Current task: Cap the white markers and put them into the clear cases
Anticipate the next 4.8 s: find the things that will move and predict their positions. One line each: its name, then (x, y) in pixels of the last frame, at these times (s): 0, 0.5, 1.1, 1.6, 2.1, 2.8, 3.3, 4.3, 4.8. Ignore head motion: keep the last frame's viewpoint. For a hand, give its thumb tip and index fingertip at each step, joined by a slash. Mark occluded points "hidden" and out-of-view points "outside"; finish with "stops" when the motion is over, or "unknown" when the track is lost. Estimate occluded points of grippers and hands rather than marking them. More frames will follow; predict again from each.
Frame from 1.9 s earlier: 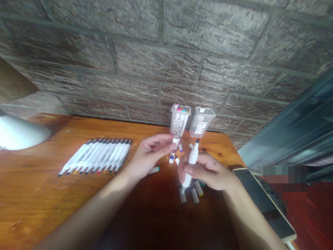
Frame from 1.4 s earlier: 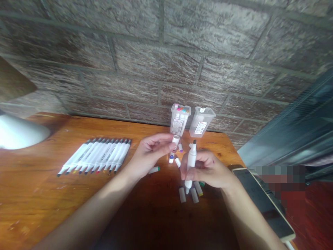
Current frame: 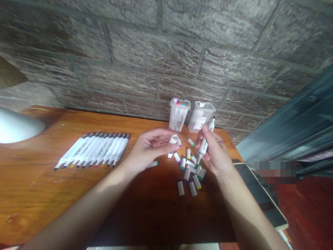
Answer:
white dual-tip marker: (205, 142) (208, 141) (209, 142) (208, 143) (203, 140) (218, 133) (210, 139) (215, 141) (235, 138)
white cap with dark end: (174, 140) (184, 155) (185, 160) (183, 157) (176, 141) (178, 140) (178, 141) (181, 144) (185, 151)
left hand: (178, 149)/(175, 136) (188, 164)/(186, 154) (188, 168)/(188, 159) (186, 163)/(186, 155) (181, 148)/(178, 140) (180, 146)/(184, 141) (181, 147)/(186, 144) (184, 152)/(190, 151) (186, 157)/(192, 150)
right hand: (204, 125)/(200, 140) (209, 124)/(204, 139) (213, 123)/(206, 139) (208, 126)/(200, 138) (204, 125)/(207, 129) (200, 130)/(200, 130) (188, 139)/(188, 139) (193, 138)/(195, 139) (214, 131)/(210, 140)

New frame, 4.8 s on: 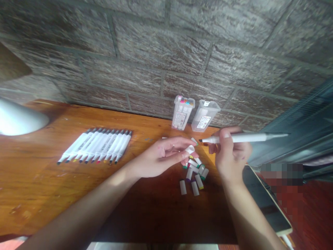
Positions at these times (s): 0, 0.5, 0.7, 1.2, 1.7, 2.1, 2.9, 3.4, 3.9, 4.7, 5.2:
white dual-tip marker: (243, 138) (232, 142) (224, 142) (254, 134) (252, 134) (250, 132) (245, 132) (240, 128) (232, 128) (219, 131) (219, 136)
white cap with dark end: (189, 150) (186, 148) (185, 147) (190, 151) (190, 150) (191, 153) (190, 153) (176, 131) (174, 138) (170, 135) (171, 138)
left hand: (190, 156)/(197, 149) (193, 154)/(193, 151) (190, 153)/(193, 154) (193, 158)/(198, 156) (192, 157)/(200, 156) (192, 161)/(199, 155) (192, 162)/(194, 153) (179, 138)/(178, 130) (179, 144)/(176, 137) (174, 138)/(175, 133) (172, 141)/(171, 136)
right hand: (221, 130)/(216, 139) (202, 139)/(201, 146) (194, 142)/(195, 146) (230, 124)/(224, 131) (237, 123)/(228, 132) (236, 121)/(227, 131) (232, 122)/(224, 131) (232, 119)/(220, 130) (224, 120)/(214, 133) (214, 126)/(209, 129) (213, 135)/(210, 134)

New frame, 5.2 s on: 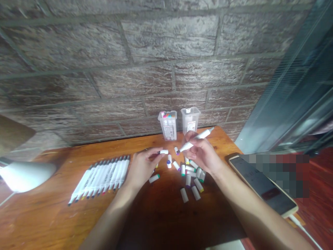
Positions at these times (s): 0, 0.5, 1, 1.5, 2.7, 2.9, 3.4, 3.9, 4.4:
white dual-tip marker: (196, 140) (198, 141) (195, 147) (194, 150) (194, 151) (194, 151) (193, 154) stops
white cap with dark end: (163, 152) (164, 154) (165, 157) (165, 158) (165, 161) (165, 160) (165, 159) (164, 160) hidden
left hand: (164, 155)/(164, 150) (162, 155)/(167, 152) (163, 157)/(168, 154) (164, 158)/(166, 159) (164, 160)/(170, 161) (164, 160)/(171, 159) (163, 159)/(170, 159) (163, 160)/(171, 159) (163, 159)/(171, 156)
right hand: (189, 141)/(189, 141) (192, 145)/(191, 144) (186, 151)/(187, 149) (180, 160)/(181, 155) (188, 162)/(193, 154) (189, 162)/(194, 155) (189, 163)/(198, 157) stops

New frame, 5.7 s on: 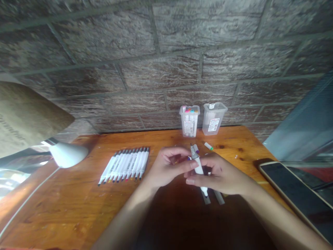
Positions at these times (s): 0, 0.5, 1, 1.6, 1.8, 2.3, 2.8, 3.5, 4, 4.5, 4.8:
white dual-tip marker: (199, 169) (196, 161) (204, 154) (197, 153) (200, 152) (206, 144) (217, 142) (222, 158) (212, 159) (223, 156) (219, 159)
white cap with green end: hidden (175, 173) (175, 173) (175, 173) (175, 173) (176, 172) (180, 151) (183, 150) (183, 153) (179, 149) (181, 151)
left hand: (199, 165)/(196, 162) (195, 156)/(190, 154) (183, 141)/(186, 145) (167, 131)/(170, 136) (175, 141)/(176, 145) (176, 175)/(176, 175) (185, 148)/(186, 144) (184, 143)/(184, 148) (186, 145)/(183, 152) (181, 141)/(180, 149) (182, 142)/(181, 151)
right hand: (188, 184)/(186, 180) (189, 171)/(196, 159) (202, 146)/(198, 140) (187, 164)/(187, 164) (189, 161)/(188, 159) (196, 149)/(198, 155) (205, 145)/(201, 145) (199, 156)/(198, 153) (195, 159)/(191, 155) (199, 156)/(198, 154) (196, 159)/(193, 154)

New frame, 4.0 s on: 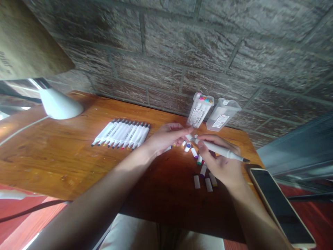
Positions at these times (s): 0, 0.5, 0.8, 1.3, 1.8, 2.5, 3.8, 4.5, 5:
white dual-tip marker: (219, 149) (232, 149) (227, 151) (230, 146) (240, 137) (232, 132) (233, 134) (212, 138) (219, 137)
white cap with green end: (188, 138) (186, 133) (188, 134) (185, 128) (191, 138) (187, 149) (185, 153) stops
left hand: (196, 130)/(189, 136) (193, 125)/(187, 132) (194, 125)/(188, 134) (192, 121)/(185, 130) (197, 132)/(191, 134) (188, 155)/(189, 154) (201, 139)/(197, 140) (176, 142)/(172, 141) (172, 149)/(169, 150)
right hand: (201, 146)/(198, 141) (207, 144)/(206, 142) (203, 145)/(202, 140) (206, 142)/(204, 145) (225, 131)/(221, 134) (225, 127)/(218, 132) (225, 125)/(223, 132) (206, 134)/(203, 135) (203, 140)/(204, 137)

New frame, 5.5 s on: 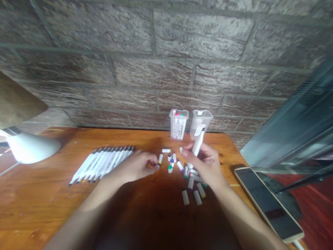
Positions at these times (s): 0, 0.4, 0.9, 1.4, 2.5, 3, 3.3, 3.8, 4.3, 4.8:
white dual-tip marker: (197, 147) (209, 142) (205, 141) (201, 147) (202, 148) (204, 147) (204, 146) (206, 146) (206, 146) (199, 150)
white dual-tip marker: hidden hidden hidden hidden hidden hidden hidden hidden (106, 167) (160, 142)
left hand: (159, 168)/(157, 172) (162, 166)/(160, 169) (164, 165)/(165, 166) (166, 166)/(167, 166) (183, 184)/(185, 186) (174, 171)/(176, 168) (110, 154)/(110, 158) (106, 169)/(103, 168) (109, 168)/(104, 167) (160, 145)/(164, 145)
right hand: (183, 154)/(184, 150) (204, 133)/(198, 136) (203, 133)/(200, 136) (194, 138)/(199, 147) (194, 140)/(200, 147) unknown

